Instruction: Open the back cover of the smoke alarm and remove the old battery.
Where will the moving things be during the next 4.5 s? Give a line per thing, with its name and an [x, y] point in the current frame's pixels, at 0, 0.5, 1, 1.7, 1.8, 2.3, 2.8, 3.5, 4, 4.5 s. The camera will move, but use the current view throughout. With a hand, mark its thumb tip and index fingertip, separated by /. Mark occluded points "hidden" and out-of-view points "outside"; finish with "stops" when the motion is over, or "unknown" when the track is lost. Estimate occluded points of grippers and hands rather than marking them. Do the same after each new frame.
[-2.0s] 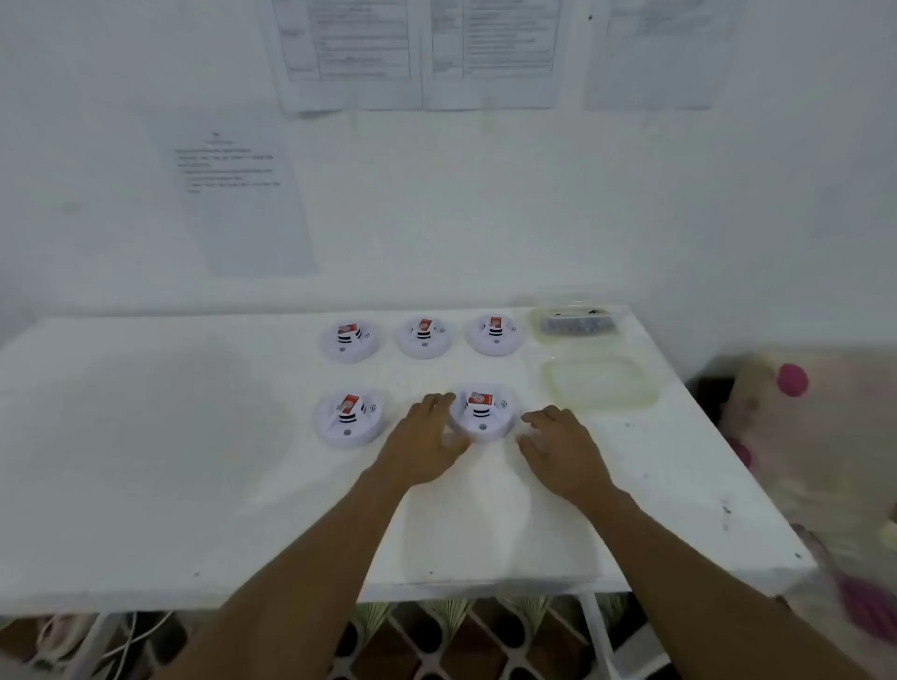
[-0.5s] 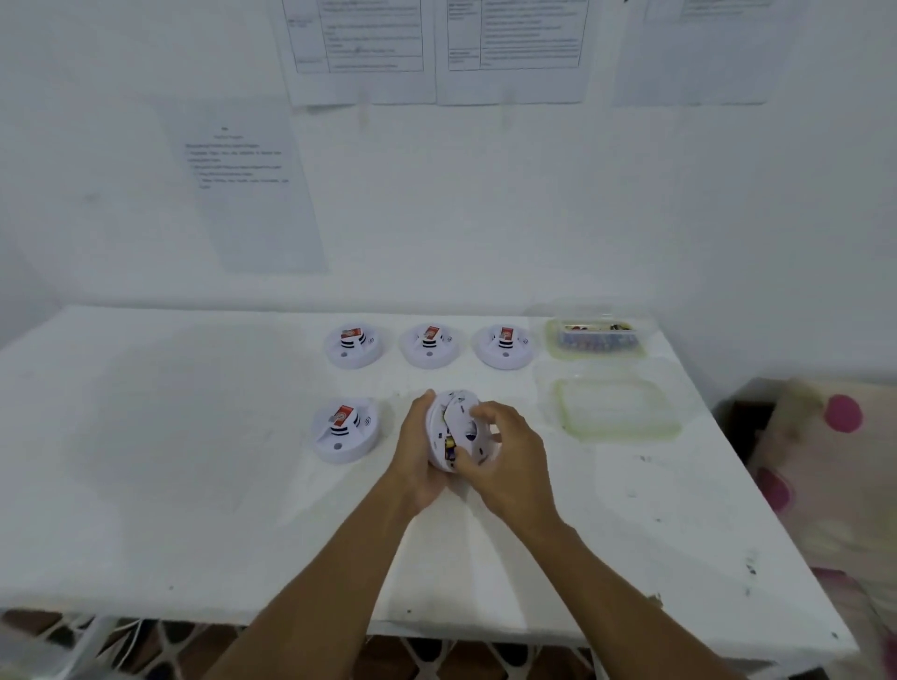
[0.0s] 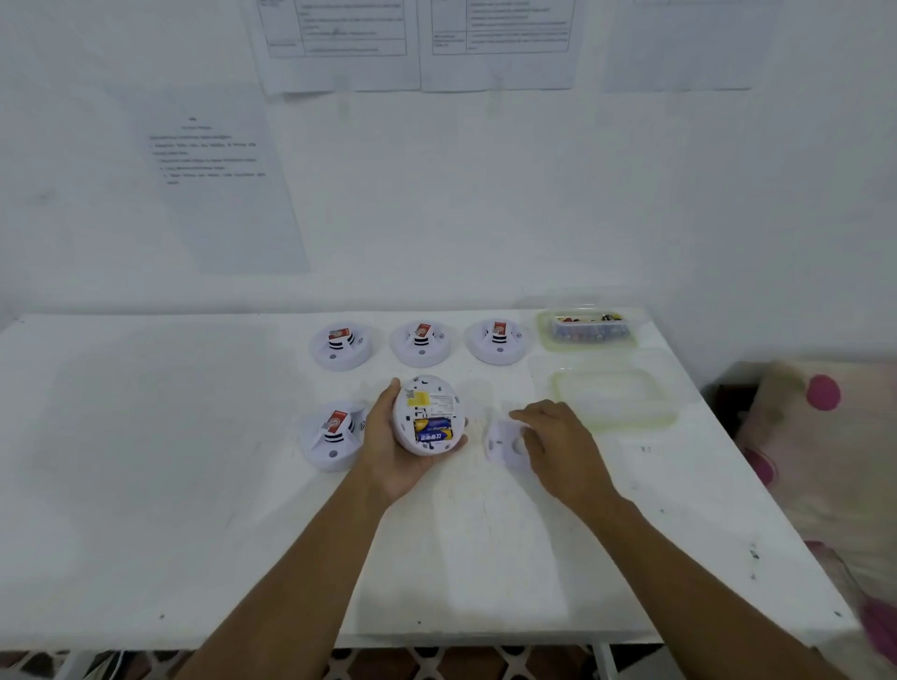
white round smoke alarm: [429, 415] [431, 417] [447, 401] [469, 390] [474, 387] [484, 387] [479, 372] [475, 370] [487, 377] [470, 391]
white plastic back cover: [506, 443] [511, 441] [527, 441] stops
blue and yellow battery: [433, 423] [433, 423] [459, 413] [533, 361] [579, 352] [581, 394] hidden hidden [579, 398] [579, 398]
blue and yellow battery: [433, 435] [433, 435] [433, 435] [433, 435] [433, 435] [433, 435] [486, 392] [485, 387] [597, 391] [593, 394]
left hand: [404, 384]/[442, 389] [403, 387]/[441, 391] [428, 374]/[467, 378] [443, 360]/[482, 360] [446, 356]/[483, 355] [455, 357]/[489, 355] [446, 343]/[483, 341] [447, 346]/[488, 343] [468, 343]/[491, 347] [447, 370]/[470, 367]
right hand: [534, 432]/[515, 417] [516, 456]/[502, 430] [444, 421]/[452, 398] [528, 341]/[523, 328] [575, 333]/[573, 329] [601, 383]/[590, 384] [516, 384]/[504, 383] [497, 373]/[504, 371] [594, 381]/[595, 379] [542, 365]/[539, 365]

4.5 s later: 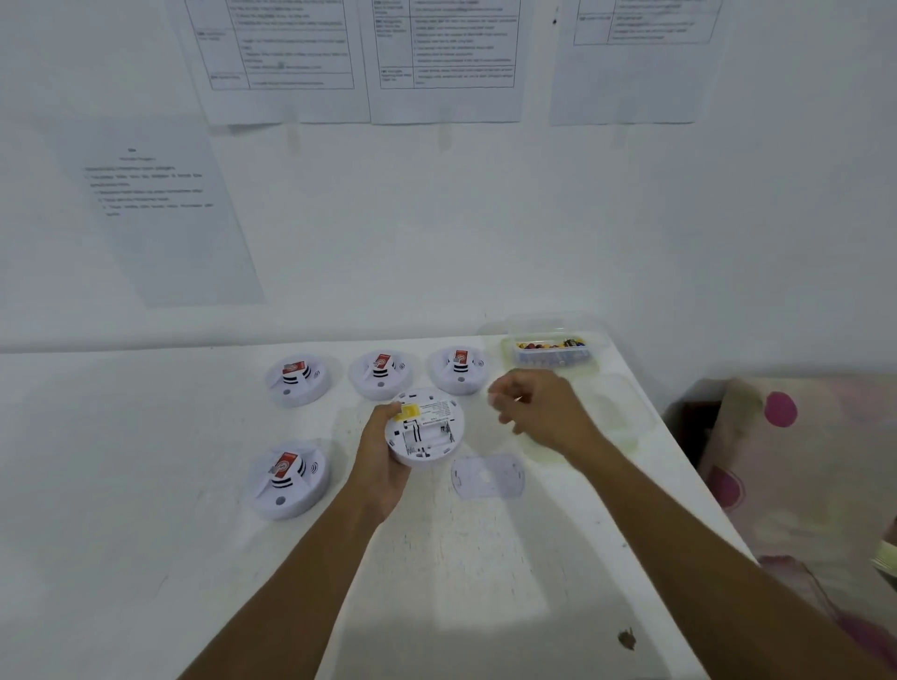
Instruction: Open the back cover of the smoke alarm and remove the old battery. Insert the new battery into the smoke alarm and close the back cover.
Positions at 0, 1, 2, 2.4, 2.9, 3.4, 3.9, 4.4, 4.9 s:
white round smoke alarm: [425, 428] [418, 462] stops
white round smoke alarm: [289, 478] [289, 478] [275, 459] [253, 461] [234, 457] [245, 458] [281, 446] [332, 422] [424, 396]
white plastic back cover: hidden hidden [266, 461] [281, 448] [312, 479] [336, 475] stops
black battery: hidden hidden hidden [89, 492] [89, 492] [89, 492] [188, 479] [288, 436] [558, 404]
left hand: [401, 406]/[427, 401] [383, 432]/[377, 413] [224, 428]/[283, 431] [202, 427]/[257, 432] [179, 425]/[234, 427] [194, 425]/[248, 425] [250, 417]/[287, 426] [303, 388]/[348, 392] [397, 362]/[433, 362]
right hand: [498, 398]/[495, 398] [454, 438]/[452, 435] [227, 484]/[262, 442] [294, 448]/[287, 456] [296, 491]/[309, 466] [276, 466]/[278, 453] [245, 475]/[262, 461] [322, 435]/[323, 428] [552, 388]/[555, 390]

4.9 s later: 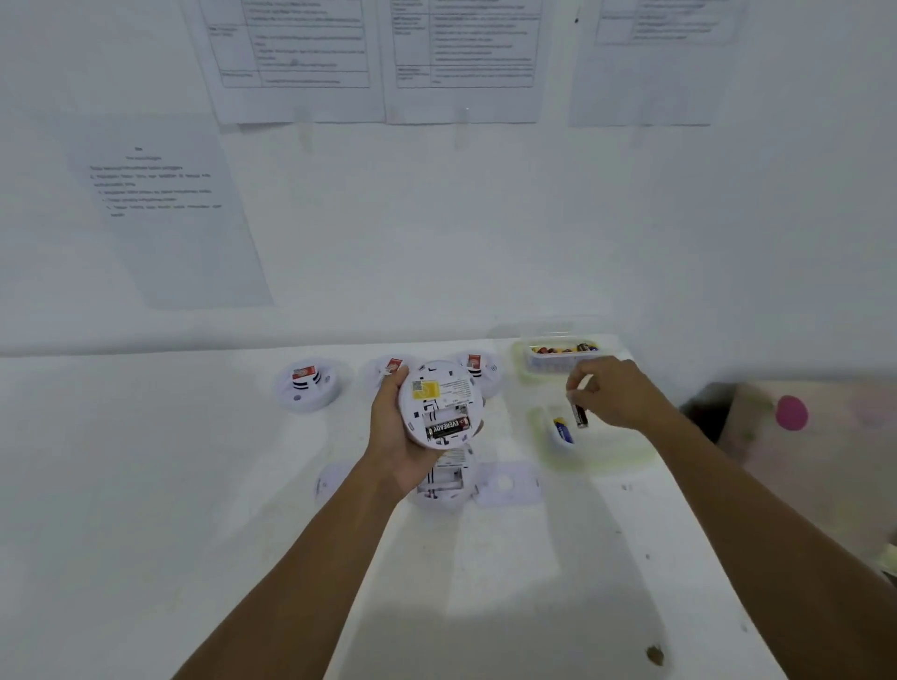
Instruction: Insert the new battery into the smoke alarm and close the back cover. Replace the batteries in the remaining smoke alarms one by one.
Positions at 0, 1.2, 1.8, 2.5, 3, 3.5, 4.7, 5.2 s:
white round smoke alarm: [442, 404] [478, 416] [475, 408] [476, 408] [357, 433] [274, 483] stops
white round smoke alarm: [306, 383] [306, 383] [306, 383] [306, 383] [306, 383] [306, 383] [306, 371] [281, 368]
black battery: [580, 412] [574, 432] stops
black battery: [448, 426] [488, 440] [583, 396] [582, 432] stops
left hand: [415, 369]/[452, 369] [444, 382]/[487, 383] [438, 371]/[479, 369] [454, 378]/[482, 373] [336, 402]/[347, 405] [246, 465]/[249, 471] [319, 376]/[305, 362] [253, 347]/[299, 345]
right hand: [570, 394]/[574, 397] [514, 431]/[506, 430] [588, 386]/[591, 379] [580, 392]/[576, 395] [393, 428]/[396, 418] [306, 478]/[307, 471] [339, 400]/[323, 402] [257, 372]/[280, 344]

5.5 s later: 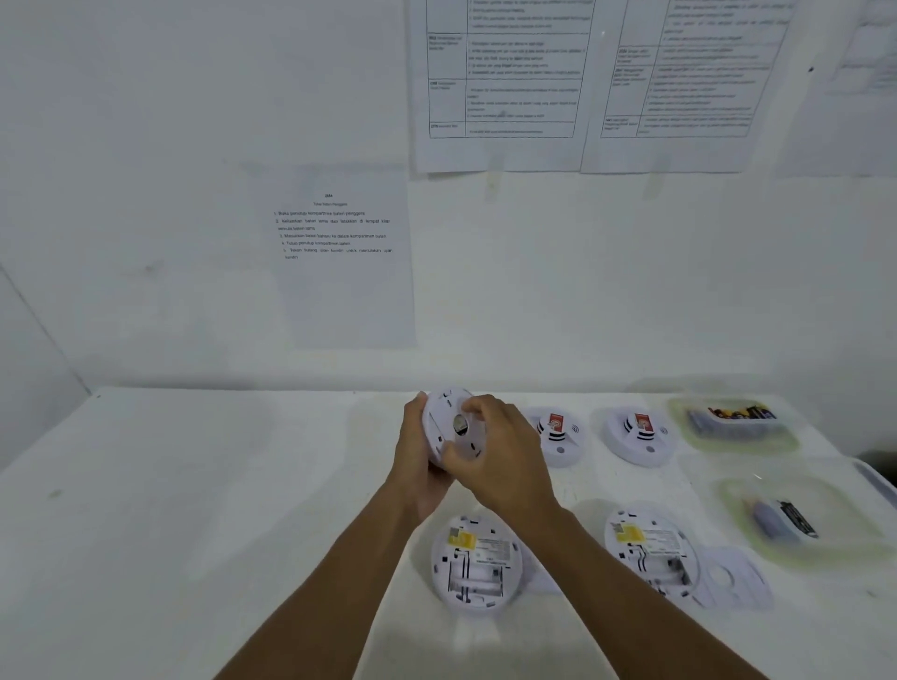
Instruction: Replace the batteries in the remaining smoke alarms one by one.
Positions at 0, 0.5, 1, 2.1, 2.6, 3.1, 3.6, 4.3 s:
white round smoke alarm: [451, 426] [412, 432] [402, 438] [502, 437] [616, 438] [682, 443] [705, 454] [748, 458]
white plastic back cover: [461, 423] [480, 419] [475, 452] hidden [490, 448] stops
dark battery with red end: hidden [410, 442] [410, 442] [514, 451] [639, 453] [833, 483] [812, 516] [812, 516]
blue and yellow battery: hidden [413, 454] [413, 454] [413, 454] [413, 454] [413, 454] [413, 454] [693, 474]
left hand: [430, 399]/[473, 406] [385, 403]/[425, 408] [371, 411]/[413, 417] [479, 406]/[526, 411] [593, 407]/[646, 415] [658, 410]/[685, 406] [680, 422]/[707, 419] [729, 424]/[750, 414]
right hand: [447, 441]/[464, 402] [497, 407]/[482, 405] [475, 464]/[468, 445] [511, 463]/[517, 435] [634, 464]/[632, 444] [819, 464]/[823, 459] [828, 489]/[823, 493] [790, 481]/[785, 479]

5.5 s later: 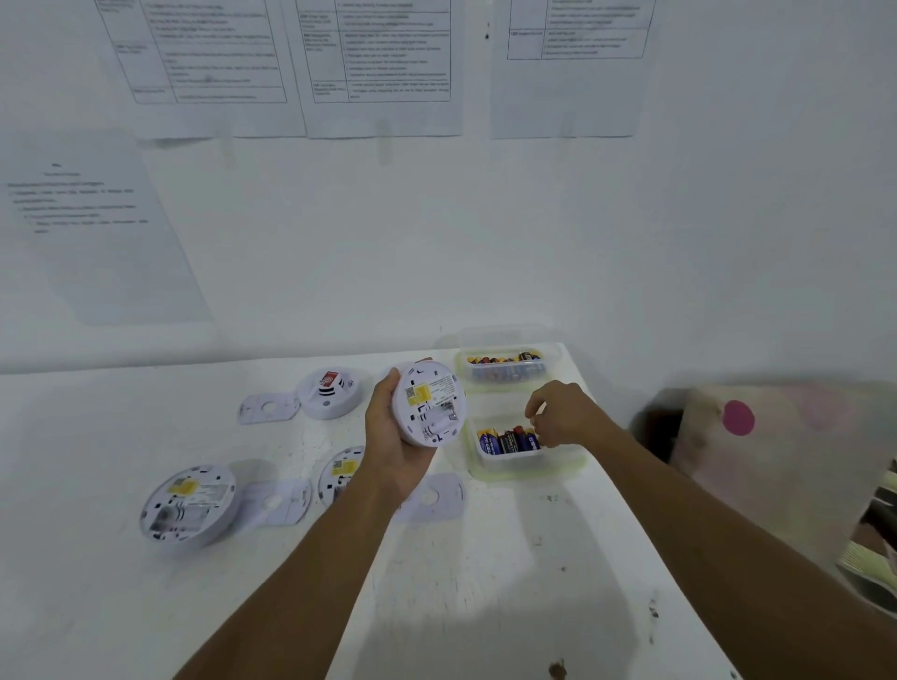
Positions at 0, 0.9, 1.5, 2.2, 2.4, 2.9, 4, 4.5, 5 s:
white round smoke alarm: [429, 402] [229, 396] [183, 405] [196, 398] stops
white round smoke alarm: [329, 391] [329, 391] [329, 391] [329, 391] [329, 391] [327, 388] [282, 364] [253, 368] [258, 366]
white plastic back cover: [269, 408] [258, 408] [251, 407] [251, 407] [266, 405] stops
white plastic back cover: hidden hidden hidden hidden hidden hidden [304, 350] [341, 405] [343, 402]
left hand: [399, 373]/[432, 369] [213, 385]/[213, 381] [163, 393]/[173, 383] [166, 382]/[171, 383] [169, 371]/[166, 361] [335, 399]/[328, 368] [255, 341]/[295, 341] [225, 346]/[261, 346] [229, 344]/[266, 345]
right hand: [544, 430]/[531, 425] [260, 386]/[270, 387] [253, 419]/[260, 423] [254, 412]/[253, 411] [271, 391]/[269, 385] [372, 391]/[361, 379] [312, 354]/[309, 349] [328, 406]/[332, 385] [345, 403]/[337, 396]

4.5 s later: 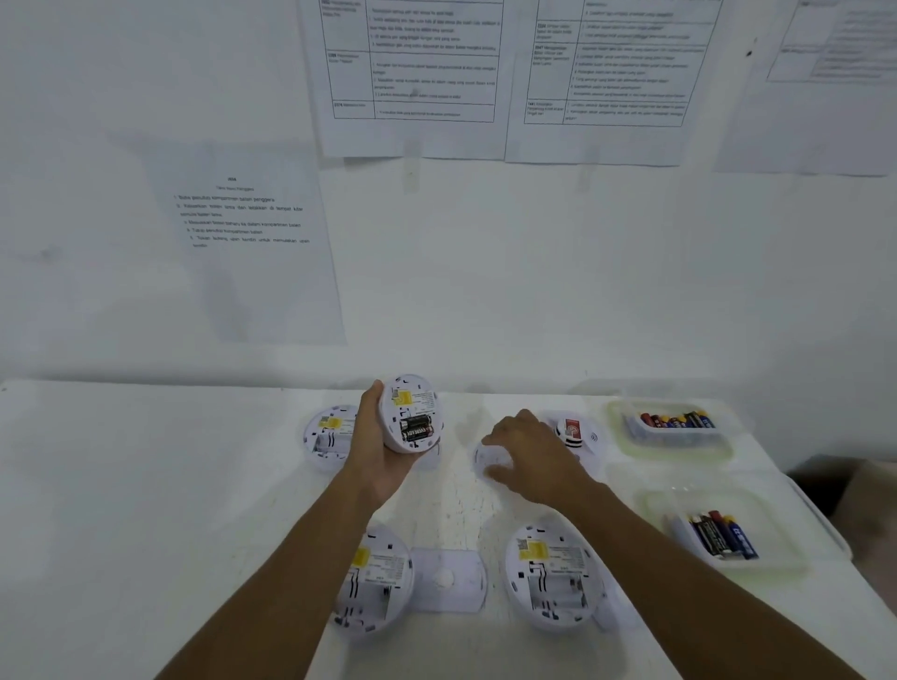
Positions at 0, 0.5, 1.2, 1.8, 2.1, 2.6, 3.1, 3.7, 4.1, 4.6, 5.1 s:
white round smoke alarm: [411, 412] [415, 410] [459, 418] [517, 433] [602, 442] [689, 474] [696, 471] [692, 468] [686, 471] [682, 475] [659, 473]
white plastic back cover: [492, 458] [489, 452] hidden hidden hidden [539, 467] stops
black battery: [416, 422] [416, 422] [479, 439] [561, 465] [764, 493] [802, 552] [792, 549] [782, 546] [776, 545] [776, 545] hidden
black battery: [418, 435] [418, 435] [418, 435] [418, 435] [418, 435] [418, 435] [418, 435] [770, 519] outside outside hidden
left hand: [385, 387]/[419, 388] [390, 385]/[423, 386] [434, 391]/[477, 398] [473, 395]/[522, 405] [538, 397]/[579, 401] [605, 420]/[628, 420] [606, 417]/[639, 417] [604, 418]/[650, 420] [610, 421]/[637, 419] [604, 425]/[626, 424] [587, 415]/[612, 418]
right hand: [487, 461]/[484, 435] [501, 458]/[487, 446] [455, 439]/[463, 423] [511, 449]/[506, 437] [690, 448]/[685, 444] [758, 511]/[741, 509] [716, 481]/[711, 483] [679, 467]/[677, 482] [750, 483]/[761, 476] [759, 507]/[767, 508] [651, 450]/[654, 457]

